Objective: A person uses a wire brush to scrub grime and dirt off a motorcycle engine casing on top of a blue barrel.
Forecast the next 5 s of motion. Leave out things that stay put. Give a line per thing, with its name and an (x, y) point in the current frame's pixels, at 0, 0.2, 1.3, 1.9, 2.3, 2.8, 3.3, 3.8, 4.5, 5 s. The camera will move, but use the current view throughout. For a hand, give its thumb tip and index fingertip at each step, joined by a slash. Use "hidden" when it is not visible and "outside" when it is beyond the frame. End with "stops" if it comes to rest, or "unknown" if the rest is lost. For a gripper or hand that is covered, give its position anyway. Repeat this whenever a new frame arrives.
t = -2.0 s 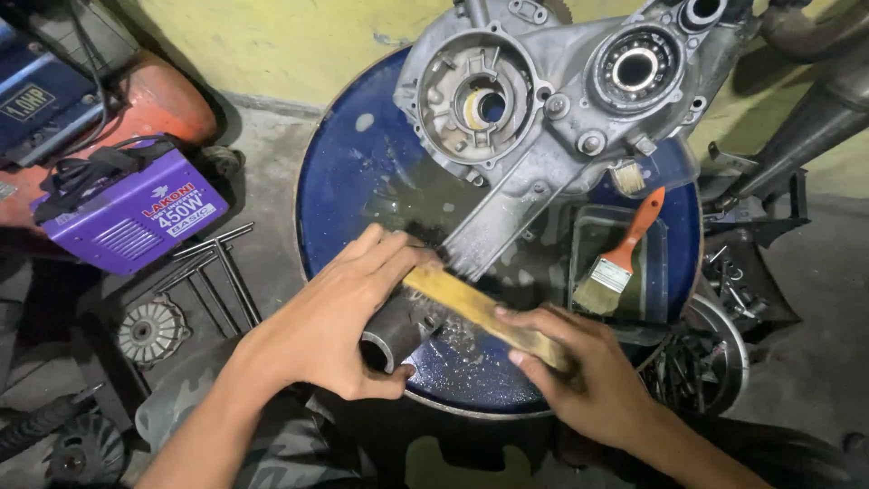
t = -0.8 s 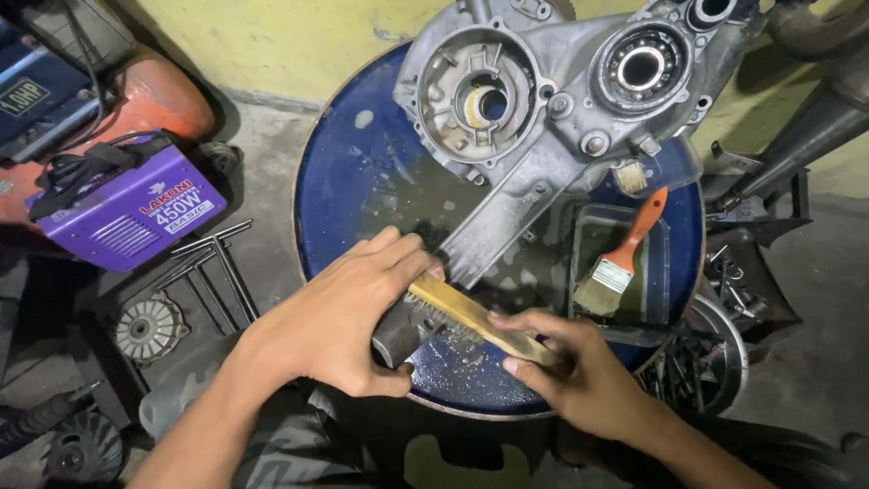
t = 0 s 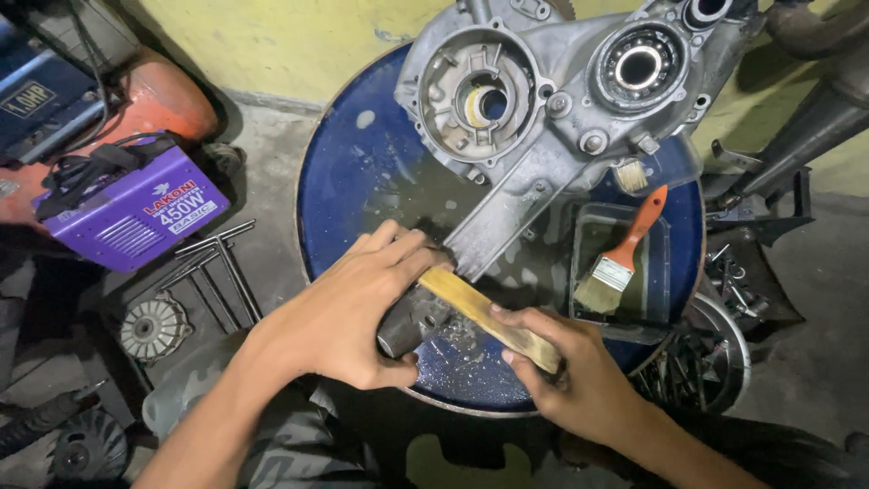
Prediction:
left hand: (415, 373)/(445, 279) (413, 372)/(435, 293) (415, 365)/(432, 299) (431, 367)/(472, 255) (424, 370)/(450, 292) (430, 370)/(466, 265) (429, 361)/(470, 259) (427, 363)/(449, 276) (429, 358)/(464, 262) (424, 347)/(461, 274)
right hand: (507, 357)/(495, 320) (506, 365)/(488, 328) (507, 368)/(491, 328) (519, 348)/(502, 313) (515, 365)/(498, 326) (518, 349)/(501, 314) (518, 347)/(501, 312) (505, 350)/(490, 310) (513, 339)/(498, 298) (523, 342)/(504, 309)

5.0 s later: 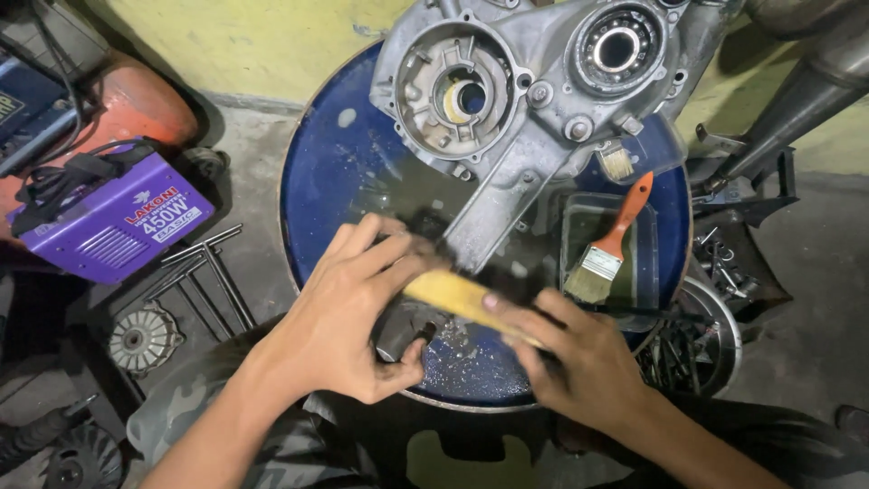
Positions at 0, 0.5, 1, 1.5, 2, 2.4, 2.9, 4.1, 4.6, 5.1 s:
yellow wooden-handled wire brush: (479, 306) (485, 312) (501, 285) (480, 317) (484, 305) (480, 326) (481, 305) (480, 317) (479, 303) (474, 326)
left hand: (411, 348)/(445, 272) (415, 357)/(437, 276) (415, 360)/(457, 239) (408, 353)/(431, 284) (416, 353)/(455, 238) (410, 350)/(434, 293) (413, 353)/(451, 243) (413, 354)/(443, 283) (420, 349)/(448, 232) (410, 351)/(432, 303)
right hand: (513, 336)/(492, 304) (496, 346)/(479, 305) (531, 318)/(506, 273) (496, 354)/(477, 315) (502, 343)/(488, 309) (499, 361)/(480, 321) (501, 350)/(488, 313) (505, 355)/(487, 316) (507, 349)/(490, 307) (503, 358)/(477, 319)

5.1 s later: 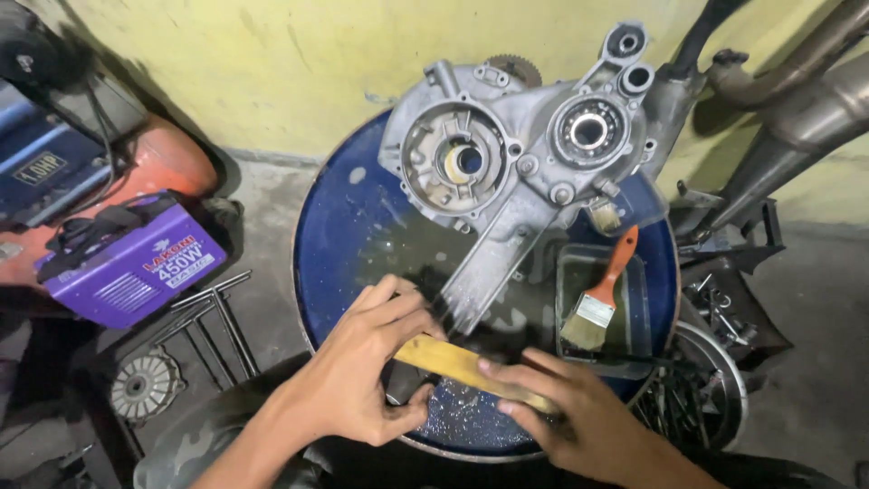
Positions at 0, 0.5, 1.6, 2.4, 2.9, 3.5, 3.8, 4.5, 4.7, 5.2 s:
yellow wooden-handled wire brush: (475, 372) (486, 366) (480, 377) (492, 357) (486, 364) (490, 346) (491, 374) stops
left hand: (414, 396)/(435, 350) (420, 400)/(457, 326) (435, 403)/(440, 354) (436, 405)/(456, 322) (434, 409)/(460, 317) (438, 396)/(461, 293) (433, 400)/(444, 354) (436, 395)/(461, 336) (435, 386)/(467, 326) (440, 394)/(468, 307)
right hand: (503, 404)/(478, 366) (500, 397)/(483, 361) (514, 412)/(492, 365) (527, 389)/(512, 352) (511, 401)/(495, 363) (517, 380)/(491, 337) (515, 404)/(488, 366) (508, 400)/(484, 360) (519, 392)/(493, 353) (505, 401)/(483, 356)

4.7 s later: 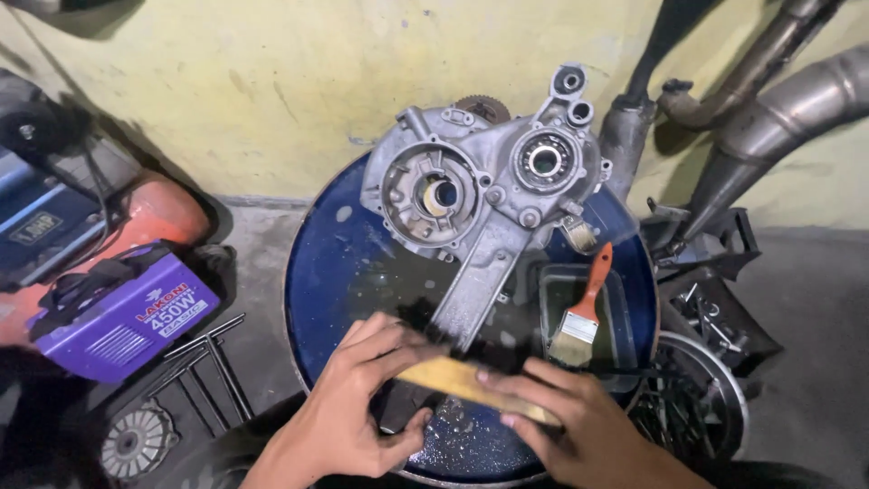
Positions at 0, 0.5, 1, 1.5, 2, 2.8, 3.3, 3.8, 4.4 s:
yellow wooden-handled wire brush: (479, 387) (479, 392) (494, 340) (476, 382) (474, 359) (478, 367) (475, 365) (484, 353) (483, 340)
left hand: (421, 413)/(448, 352) (427, 421)/(450, 333) (434, 416)/(440, 317) (434, 415)/(448, 317) (430, 418)/(436, 317) (432, 419)/(445, 322) (433, 417)/(445, 320) (434, 418)/(440, 316) (436, 422)/(437, 313)
right hand: (506, 414)/(478, 377) (494, 425)/(471, 381) (521, 374)/(498, 334) (509, 417)/(483, 377) (503, 397)/(481, 356) (506, 402)/(483, 357) (504, 401)/(479, 356) (517, 388)/(492, 344) (519, 371)/(490, 329)

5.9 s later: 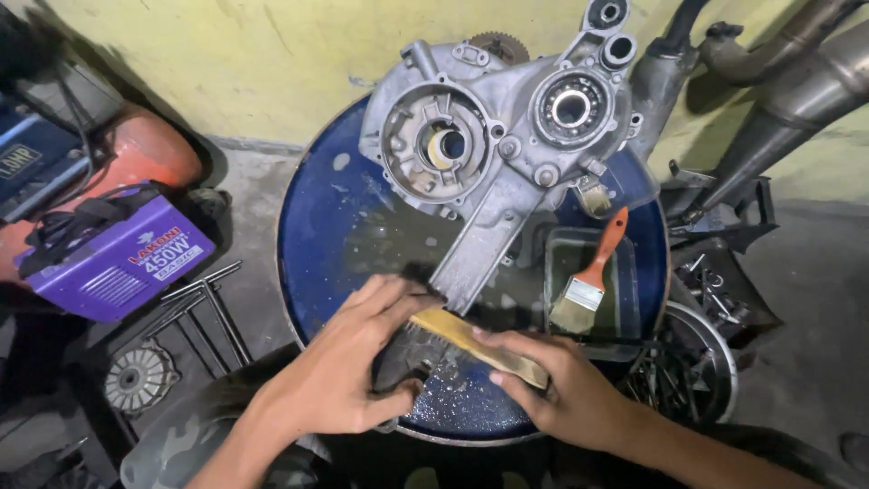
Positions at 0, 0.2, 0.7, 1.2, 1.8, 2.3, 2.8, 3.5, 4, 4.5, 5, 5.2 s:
yellow wooden-handled wire brush: (479, 346) (480, 348) (470, 342) (478, 337) (510, 304) (484, 373) (496, 364) (442, 402) (481, 336) (614, 272) (606, 283) (608, 277)
left hand: (417, 389)/(440, 305) (412, 388)/(441, 313) (409, 388)/(445, 308) (410, 386)/(441, 281) (412, 388)/(436, 274) (411, 388)/(456, 313) (425, 437)/(437, 310) (410, 437)/(419, 299) (387, 369)/(420, 305) (399, 425)/(403, 398) (424, 396)/(407, 407) (409, 376)/(376, 388)
right hand: (492, 380)/(475, 335) (499, 386)/(474, 341) (493, 384)/(474, 342) (503, 366)/(478, 336) (543, 354)/(528, 305) (525, 435)/(510, 392) (528, 426)/(510, 373) (492, 461)/(467, 409) (516, 379)/(492, 334) (651, 319)/(649, 279) (642, 322)/(634, 304) (649, 326)/(651, 331)

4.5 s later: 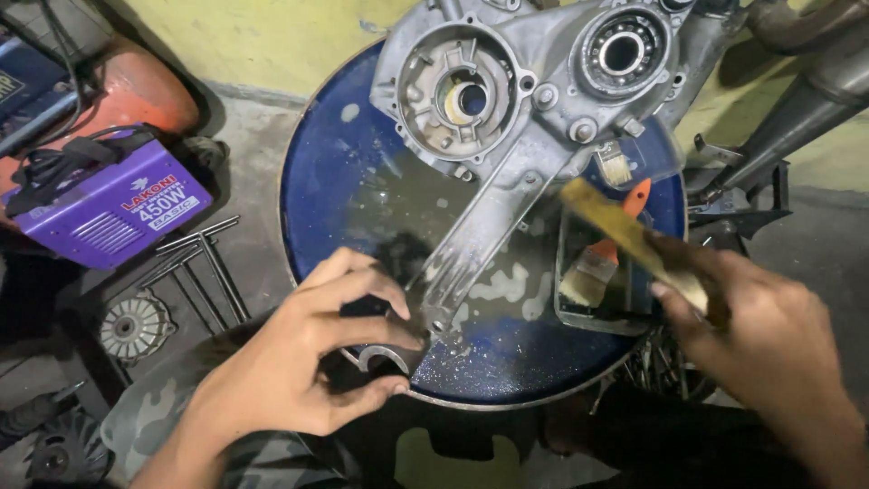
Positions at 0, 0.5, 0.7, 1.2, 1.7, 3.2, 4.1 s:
yellow wooden-handled wire brush: (635, 244) (624, 256) (626, 250) (549, 247) (495, 313) (474, 309) (482, 304)
left hand: (414, 383)/(418, 356) (438, 356)/(419, 366) (425, 335)/(389, 344) (447, 385)/(456, 317) (411, 289)/(423, 254) (438, 361)/(447, 281) (450, 369)/(463, 281)
right hand: (670, 295)/(671, 254) (658, 297)/(650, 279) (666, 302)/(666, 307) (594, 290)/(576, 256) (529, 357)/(514, 320) (502, 350)/(487, 315) (500, 339)/(485, 299)

